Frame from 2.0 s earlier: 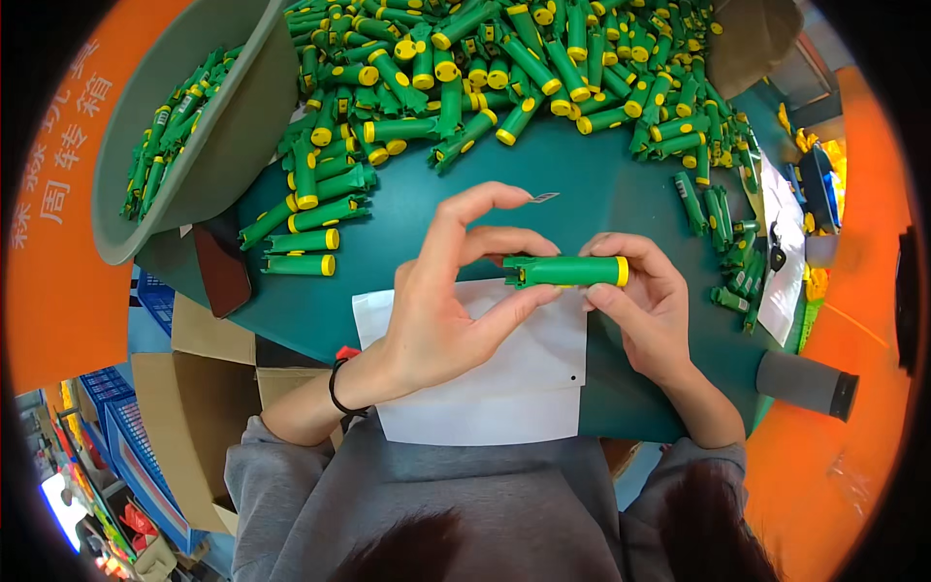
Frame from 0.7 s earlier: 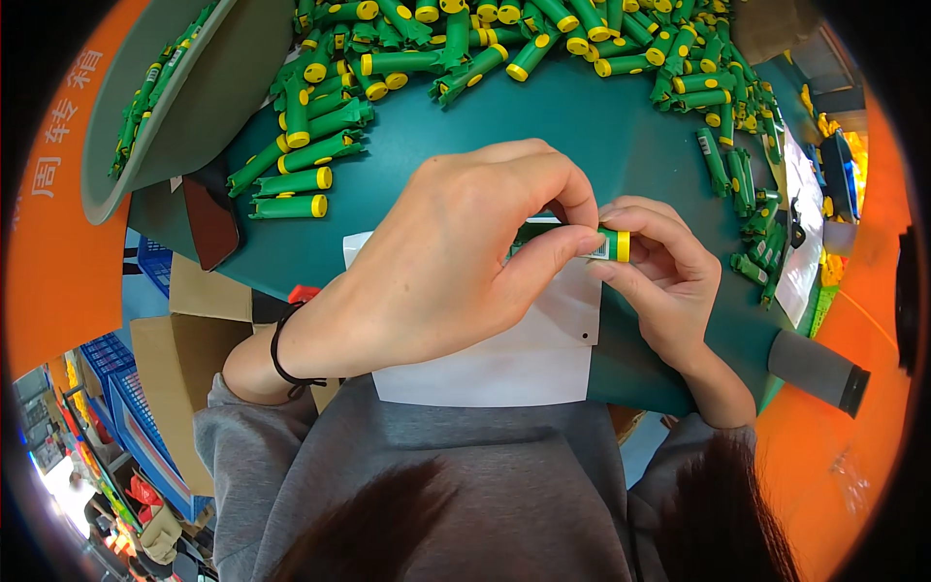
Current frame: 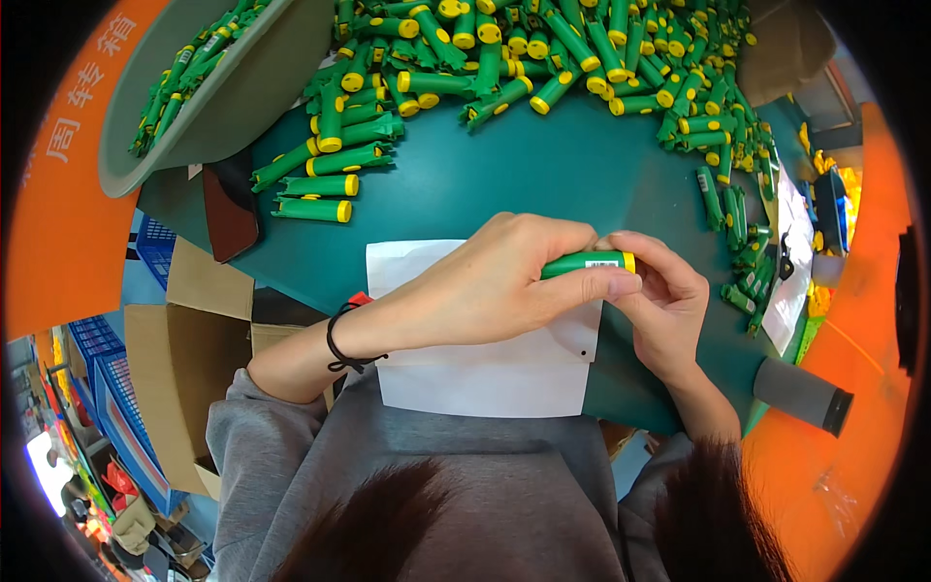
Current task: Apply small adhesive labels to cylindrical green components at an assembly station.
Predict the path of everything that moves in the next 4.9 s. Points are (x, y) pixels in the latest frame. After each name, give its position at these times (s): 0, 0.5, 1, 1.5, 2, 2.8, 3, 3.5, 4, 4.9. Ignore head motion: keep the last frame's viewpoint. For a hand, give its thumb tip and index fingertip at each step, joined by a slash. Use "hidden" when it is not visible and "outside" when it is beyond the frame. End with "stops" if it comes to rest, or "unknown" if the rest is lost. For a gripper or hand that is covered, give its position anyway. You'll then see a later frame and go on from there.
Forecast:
white barcode label sheet: (487, 356) (486, 321) (510, 315) (516, 312) (525, 305) (530, 319) (530, 322) (519, 314) stops
left hand: (608, 286)/(593, 276) (190, 76)/(181, 71) (444, 280)/(434, 244) (448, 281)/(444, 207) (463, 284)/(468, 222) (458, 275)/(462, 227) (453, 269)/(461, 223) (465, 254)/(474, 213) (473, 250)/(480, 213) (454, 250)/(474, 223)
right hand: (599, 295)/(607, 237) (597, 274)/(607, 250) (650, 273)/(653, 252) (652, 262)/(636, 253) (649, 271)/(641, 255) (624, 292)/(636, 272) (631, 294)/(637, 278) (563, 265)/(560, 227) (535, 252)/(528, 224) (546, 256)/(536, 224)

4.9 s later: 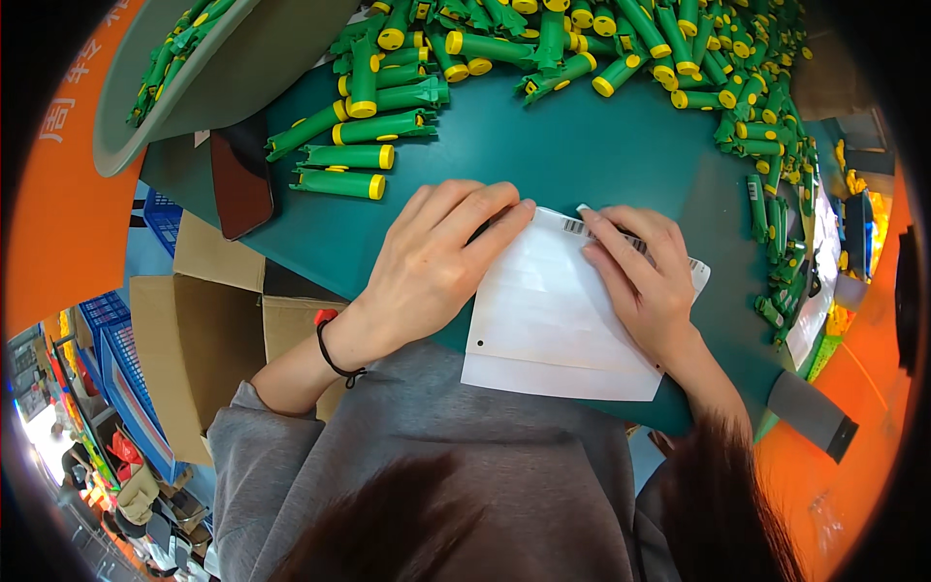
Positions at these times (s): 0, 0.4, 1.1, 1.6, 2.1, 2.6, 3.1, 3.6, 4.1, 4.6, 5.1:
white barcode label sheet: (560, 308) (570, 304) (573, 303) (594, 317) stops
small barcode sticker: (583, 211) (606, 195) (602, 184) (596, 192) (591, 272) (567, 276) (562, 272) (574, 278) (579, 273) (588, 273) hidden
left hand: (496, 236)/(521, 210) (532, 222)/(548, 185) (576, 197)/(587, 172) (578, 200)/(580, 185) (566, 259)/(579, 255) (547, 272)/(561, 268) (540, 264)/(556, 264) (556, 272)/(569, 270) (562, 274)/(576, 264) (563, 284)/(584, 266) (565, 286)/(584, 259)
right hand: (592, 250)/(588, 217) (618, 222)/(609, 194) (618, 233)/(608, 190) (614, 240)/(602, 195) (707, 196)/(728, 162) (765, 241)/(796, 224) (808, 139)/(813, 137) (755, 102)/(768, 111) unknown

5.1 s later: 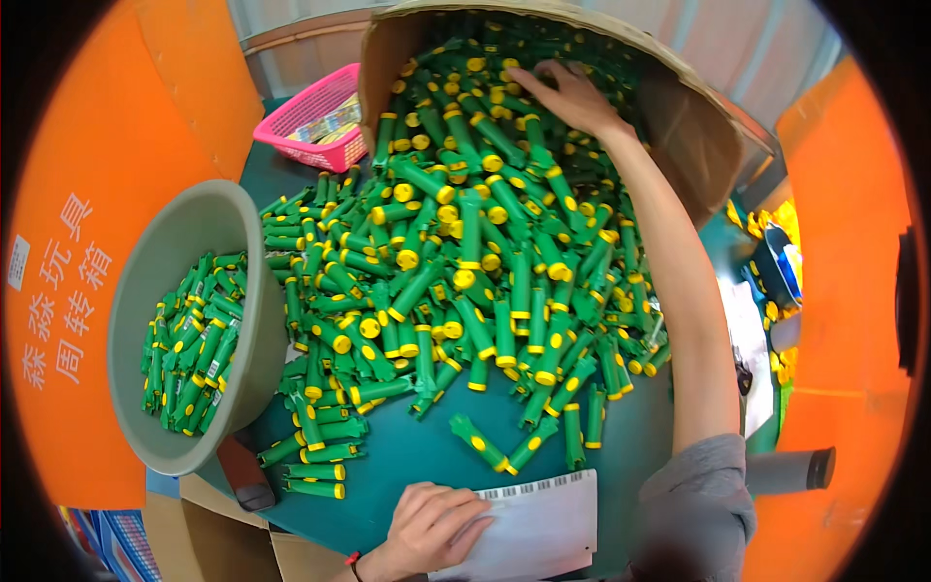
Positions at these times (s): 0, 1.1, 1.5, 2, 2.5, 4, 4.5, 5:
green cylinder with yellow cap: (532, 444) (532, 444) (542, 438) (510, 521) (495, 523) (504, 517) (503, 516) (496, 523)
small barcode sticker: hidden (480, 463) (463, 452) (481, 487) (514, 527) (520, 521) (522, 513) (513, 529)
left hand: (483, 518)/(484, 504) (479, 503)/(465, 469) (477, 498)/(450, 461) (494, 536)/(456, 489) (496, 532)/(491, 525) (502, 524)/(495, 521) (481, 512)/(484, 492) (495, 526)/(494, 517)
right hand: (498, 92)/(521, 75) (549, 370)/(524, 346) (554, 438)/(534, 431) (529, 525)/(529, 497) (524, 523)/(516, 493) stops

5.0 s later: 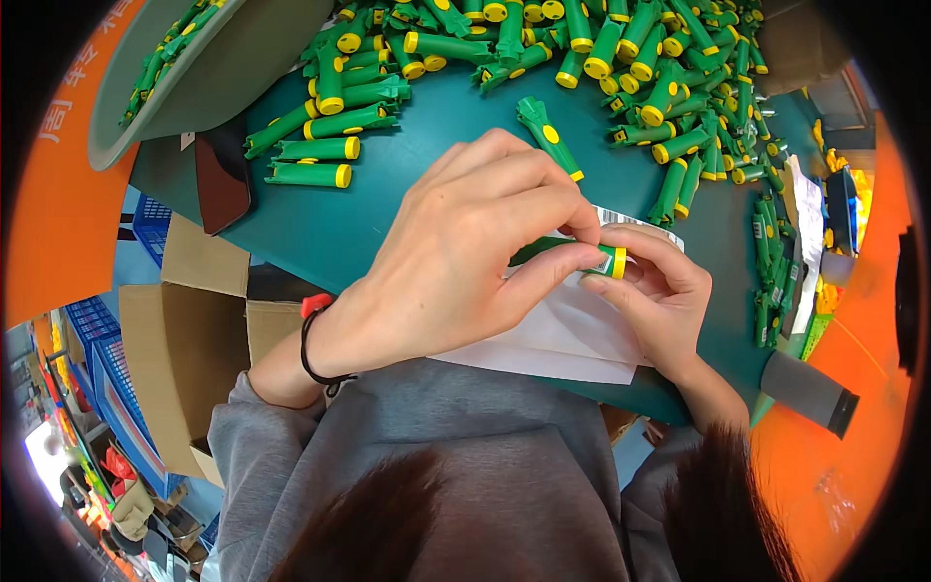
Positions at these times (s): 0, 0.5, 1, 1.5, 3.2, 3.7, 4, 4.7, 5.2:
white barcode label sheet: (560, 320) (560, 320) (560, 320) (560, 320) (524, 280) (536, 280) stops
green cylinder with yellow cap: (550, 138) (550, 138) (550, 138) (550, 138) (550, 138) (550, 138) (548, 135) (573, 199) (576, 224)
small barcode sticker: hidden hidden hidden hidden (489, 191) (490, 197) (501, 192) (583, 170) (614, 237)
left hand: (572, 253)/(582, 228) (570, 246)/(567, 228) (575, 256)/(572, 243) (570, 255)/(570, 238) (465, 203)/(468, 181) (469, 207)/(471, 191) (478, 199)/(475, 183) (561, 199)/(549, 137) (592, 239)/(587, 220)
right hand: (588, 292)/(598, 231) (589, 282)/(597, 220) (586, 291)/(597, 226) (588, 285)/(594, 226) (566, 249)/(568, 203) (573, 222)/(586, 171) (549, 161)/(568, 123) (611, 251)/(620, 194) (617, 268)/(628, 211)

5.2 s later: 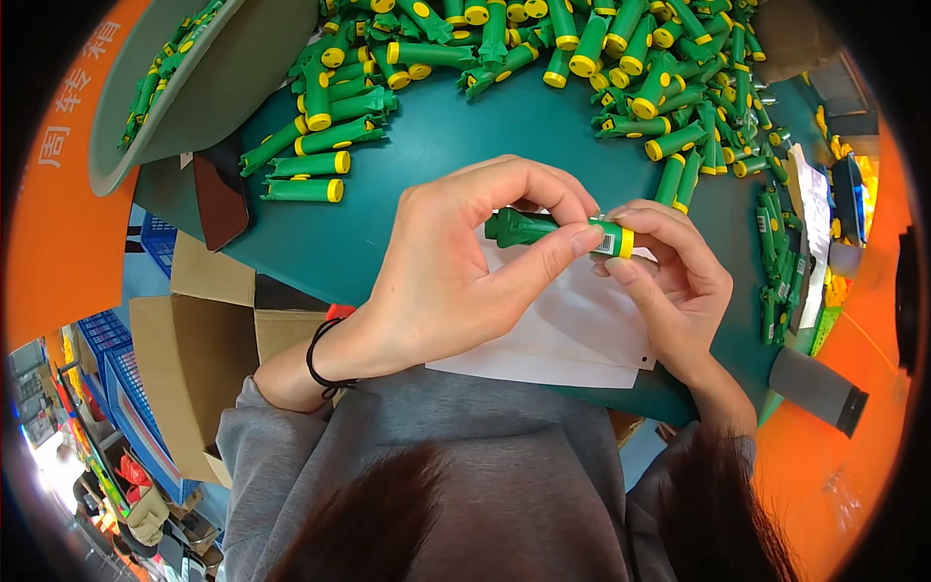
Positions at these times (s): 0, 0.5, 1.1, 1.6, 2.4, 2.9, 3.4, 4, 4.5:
white barcode label sheet: (556, 323) (556, 323) (556, 323) (538, 297) (570, 320) stops
green cylinder with yellow cap: (669, 180) (669, 180) (669, 180) (669, 180) (671, 197) (653, 217) (621, 242) (585, 240) (593, 241)
small barcode sticker: hidden hidden (532, 207) (533, 210) (528, 208) (627, 141) (590, 97) (610, 251) (606, 248)
left hand: (580, 245)/(575, 226) (575, 238)/(570, 222) (186, 13)/(192, 1) (506, 223)/(519, 204) (507, 203)/(509, 190) (601, 260)/(595, 128) (592, 270)/(540, 84) (580, 246)/(582, 229) (582, 235)/(585, 219)
right hand: (611, 272)/(620, 214) (609, 273)/(618, 216) (600, 231)/(603, 189) (580, 237)/(583, 211) (694, 219)/(665, 192) (652, 244)/(660, 167) (608, 260)/(617, 212) (606, 277)/(617, 218) (602, 276)/(610, 218)

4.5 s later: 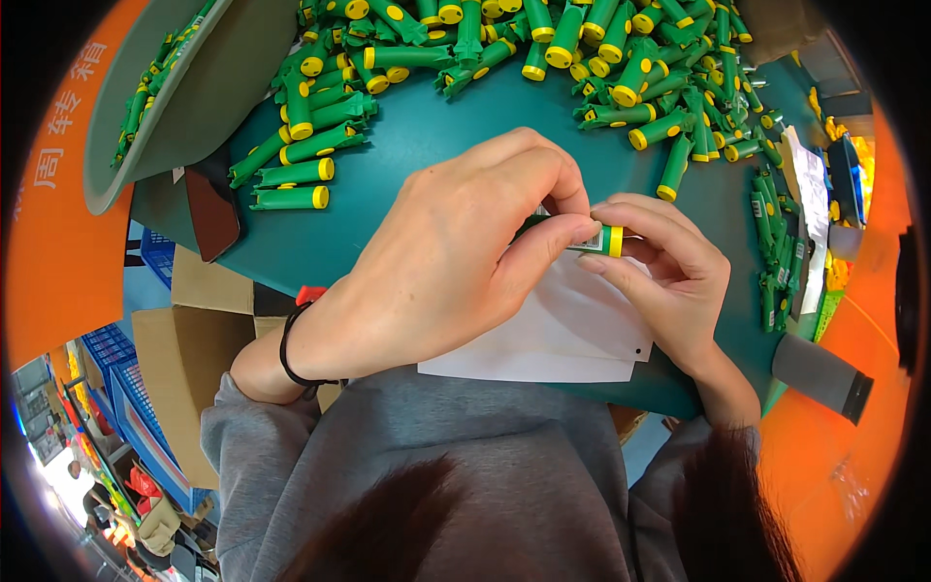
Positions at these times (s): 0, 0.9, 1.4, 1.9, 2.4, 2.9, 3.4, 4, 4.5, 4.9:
white barcode label sheet: (560, 320) (530, 281) (541, 291) (560, 313) (560, 313) (560, 313) (560, 313) (546, 297) (562, 316) (562, 316)
green cylinder with yellow cap: (673, 167) (673, 167) (673, 167) (690, 162) (583, 209) (578, 220) (536, 143) hidden hidden hidden
green cylinder with yellow cap: (659, 131) (659, 131) (659, 131) (659, 131) (659, 131) (659, 131) (659, 131) (659, 131) (688, 138) (613, 191)
small barcode sticker: hidden (536, 206) (534, 213) (532, 201) (616, 232) (611, 234) hidden hidden hidden hidden
small barcode sticker: hidden (559, 211) (559, 211) (559, 211) (559, 211) (559, 211) (559, 211) (565, 212) (564, 211) (638, 228)
left hand: (564, 229)/(565, 212) (202, 35)/(175, 7) (501, 230)/(514, 209) (510, 203)/(506, 189) (583, 228)/(580, 209) (585, 228)/(578, 214) (499, 125)/(507, 145) (531, 230)/(548, 204) (540, 215)/(536, 198) (599, 215)/(598, 199)
right hand: (590, 269)/(594, 209) (582, 237)/(581, 199) (575, 236)/(577, 203) (700, 185)/(714, 165) (617, 248)/(625, 195) (617, 256)/(619, 210) (617, 245)/(622, 178) (588, 237)/(590, 208) (673, 170)/(697, 153) (647, 241)/(660, 188)

